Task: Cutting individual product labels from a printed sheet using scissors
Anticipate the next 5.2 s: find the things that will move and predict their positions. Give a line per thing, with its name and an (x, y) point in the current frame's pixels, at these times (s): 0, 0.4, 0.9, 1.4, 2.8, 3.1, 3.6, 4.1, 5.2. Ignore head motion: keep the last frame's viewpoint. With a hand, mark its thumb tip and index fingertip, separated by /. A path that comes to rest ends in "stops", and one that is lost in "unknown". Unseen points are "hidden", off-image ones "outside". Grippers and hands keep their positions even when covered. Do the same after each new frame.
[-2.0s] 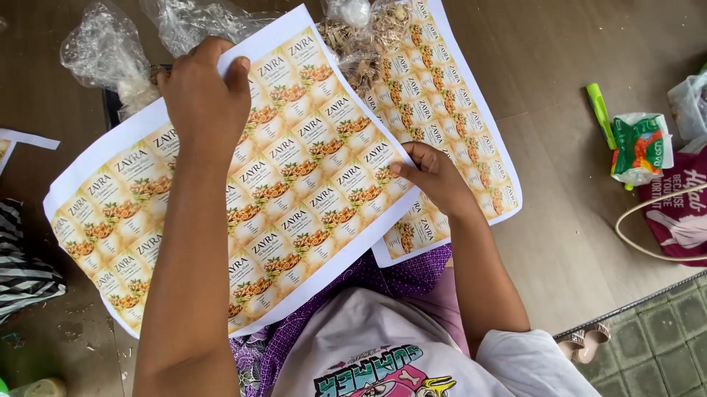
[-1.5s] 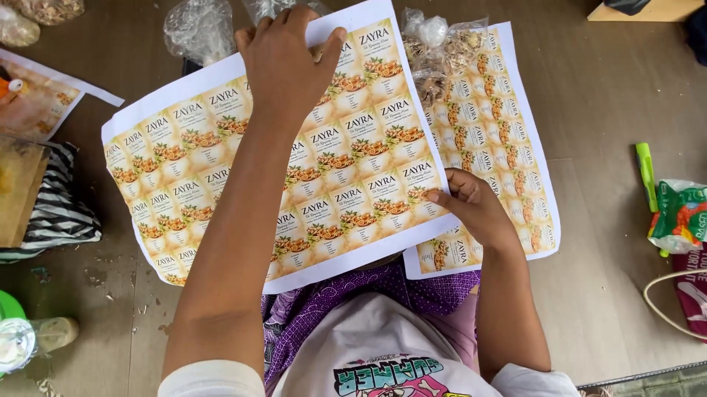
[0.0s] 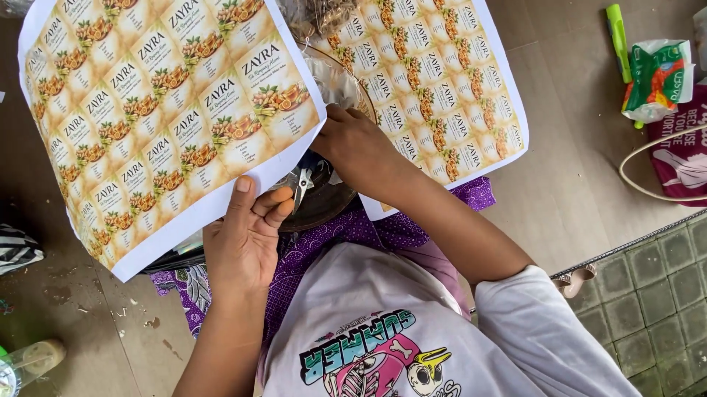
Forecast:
printed ZAYRA label sheet: (160, 116) (175, 121) (176, 117) (173, 115) (178, 115) (180, 116) (177, 116) (175, 118) (179, 113)
blue-handled scissors: (304, 179) (321, 146) (344, 102) (401, 192) (357, 213) stops
left hand: (240, 184)/(252, 182) (279, 187)/(278, 177) (282, 184)/(269, 164) (286, 179)/(267, 156) (301, 192)/(271, 153) (300, 193)/(270, 154) (298, 194)/(273, 157) (299, 190)/(272, 153) (300, 189)/(275, 151)
right hand: (324, 142)/(307, 139) (331, 139)/(327, 130) (344, 134)/(348, 110) (403, 213)/(410, 204) (353, 258)/(367, 229) (357, 256)/(368, 230) (360, 258)/(368, 227) (355, 254)/(362, 228) (357, 240)/(370, 234)

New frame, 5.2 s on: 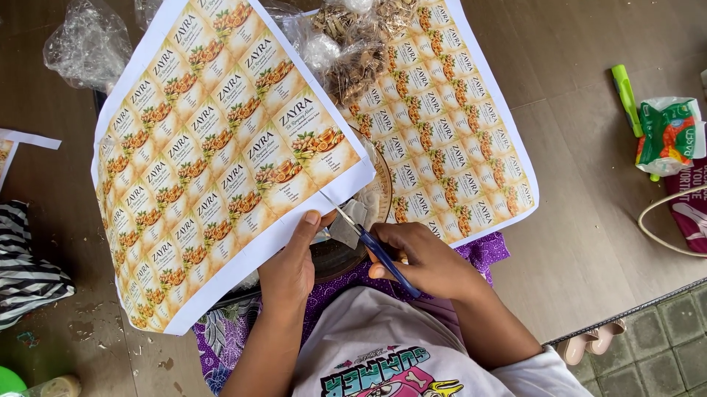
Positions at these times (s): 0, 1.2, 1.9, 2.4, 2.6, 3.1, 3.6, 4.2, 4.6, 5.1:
printed ZAYRA label sheet: (217, 154) (220, 152) (213, 154) (217, 155) (217, 156) (219, 155) (221, 152) (227, 148) (234, 143) (232, 143)
blue-handled scissors: (367, 239) (367, 235) (360, 226) (365, 230) (365, 231) stops
left hand: (316, 219)/(295, 186) (334, 223)/(305, 189) (314, 203)/(324, 204) (323, 214)/(324, 207) (322, 215)/(321, 201) (325, 219)/(322, 203) (327, 219)/(319, 198) (327, 219)/(319, 199) (329, 219)/(327, 213) (327, 220)/(325, 215)
right hand: (367, 267)/(379, 263) (369, 265)/(376, 260) (361, 248)/(378, 253) (367, 255)/(378, 256) (365, 257)/(378, 258) (365, 257)/(378, 260) (361, 252)/(373, 258) (361, 255)/(373, 261) (363, 259)/(371, 263) (357, 260)/(364, 263)

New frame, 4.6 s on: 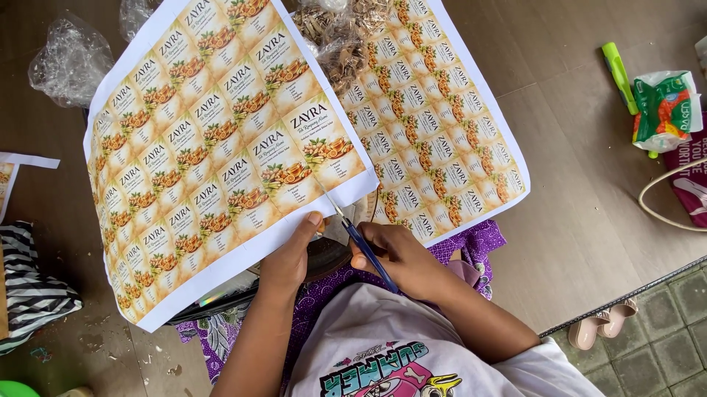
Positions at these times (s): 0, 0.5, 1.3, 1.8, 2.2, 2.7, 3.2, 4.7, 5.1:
printed ZAYRA label sheet: (219, 152) (217, 152) (217, 155) (206, 163) (220, 159) stops
left hand: (318, 220)/(316, 214) (316, 221)/(314, 217) (320, 224)/(314, 215) (323, 225)/(320, 223) (322, 224)/(319, 223) (326, 227)/(322, 223) (328, 231)/(321, 223) (332, 235)/(328, 228) (332, 236)/(330, 227)
right hand: (351, 257)/(362, 261) (347, 259)/(355, 262) (343, 253)/(355, 261) (344, 249)/(355, 258) (344, 249)/(355, 258) (344, 247)/(355, 256) (343, 248)/(355, 257) (348, 242)/(356, 254) (348, 241)/(356, 254)

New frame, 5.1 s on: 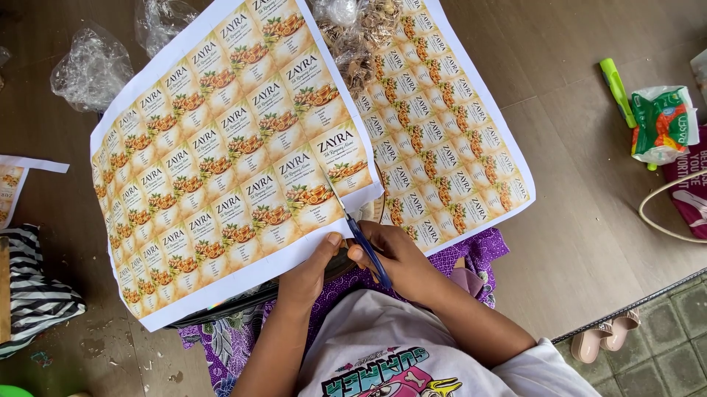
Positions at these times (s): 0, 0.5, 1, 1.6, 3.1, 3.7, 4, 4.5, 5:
blue-handled scissors: (352, 224) (353, 223) (353, 221) (355, 218) (359, 216) stops
left hand: (336, 240)/(333, 231) (337, 242)/(332, 231) (338, 244)/(336, 234) (341, 248)/(337, 227) (347, 254)/(340, 228) (355, 253)/(348, 232) (359, 255)/(350, 234) (359, 252)/(356, 234) (352, 252)/(343, 227)
right hand: (351, 245)/(359, 257) (351, 244)/(362, 257) (351, 243)/(362, 257) (356, 241)/(366, 255) stops

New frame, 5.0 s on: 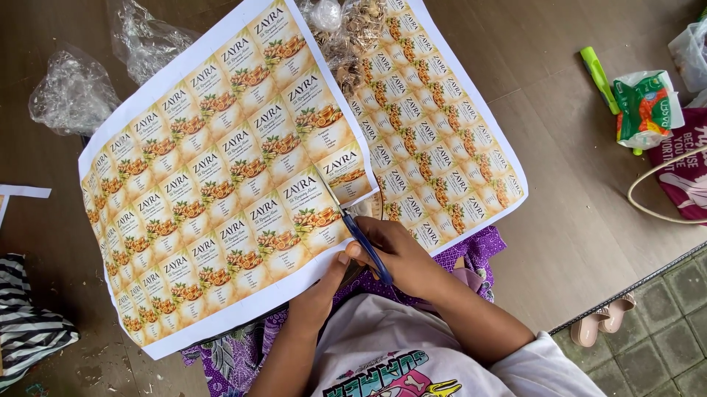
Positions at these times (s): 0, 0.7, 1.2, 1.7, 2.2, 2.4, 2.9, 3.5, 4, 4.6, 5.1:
printed ZAYRA label sheet: (226, 179) (229, 180) (229, 180) (230, 179) (231, 179) (232, 179) (231, 178) (209, 171) (223, 169) (217, 184) (216, 185)
blue-handled scissors: (348, 219) (347, 218) (348, 216) (349, 213) (349, 213) (350, 212) (351, 212) (373, 244) (370, 117) (397, 119) (390, 128)
left hand: (344, 260)/(333, 235) (345, 261)/(336, 236) (345, 260)/(339, 239) (348, 263)/(342, 241) (349, 263)/(344, 242) (350, 264)/(343, 243) (351, 265)/(344, 243) (303, 260)/(285, 229) (326, 269)/(311, 243) (258, 303)/(244, 224) (286, 296)/(275, 233)
right hand: (348, 247)/(359, 257) (346, 244)/(360, 257) (348, 243)/(357, 254) (348, 242)/(358, 252) (349, 240)/(357, 251) (348, 238)/(357, 251) (349, 238)/(357, 249) (387, 265)/(386, 267) (363, 147)/(366, 153) (379, 146)/(394, 160) (370, 154)/(382, 164)

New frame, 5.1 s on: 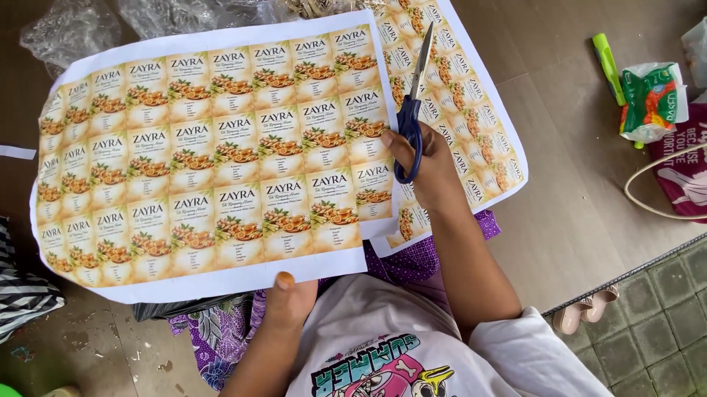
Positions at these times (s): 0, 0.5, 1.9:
printed ZAYRA label sheet: (221, 154) (235, 152) (221, 176)
blue-handled scissors: (410, 110) (418, 110) (443, 205)
left hand: (288, 276)/(279, 210) (388, 259)/(353, 220) (343, 262)/(328, 231)
right hand: (385, 136)/(397, 148) (387, 140)/(394, 141) (467, 236)/(459, 213)

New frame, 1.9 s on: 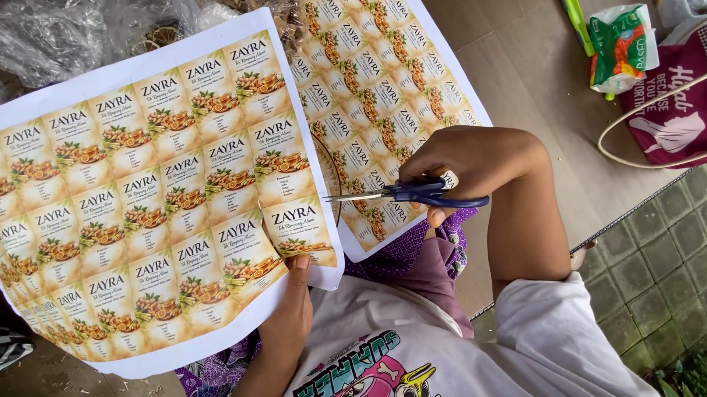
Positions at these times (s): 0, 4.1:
printed ZAYRA label sheet: (155, 198) (184, 203)
left hand: (309, 268)/(289, 237) (324, 350)/(313, 328)
right hand: (433, 224)/(424, 201) (413, 212)/(440, 190)

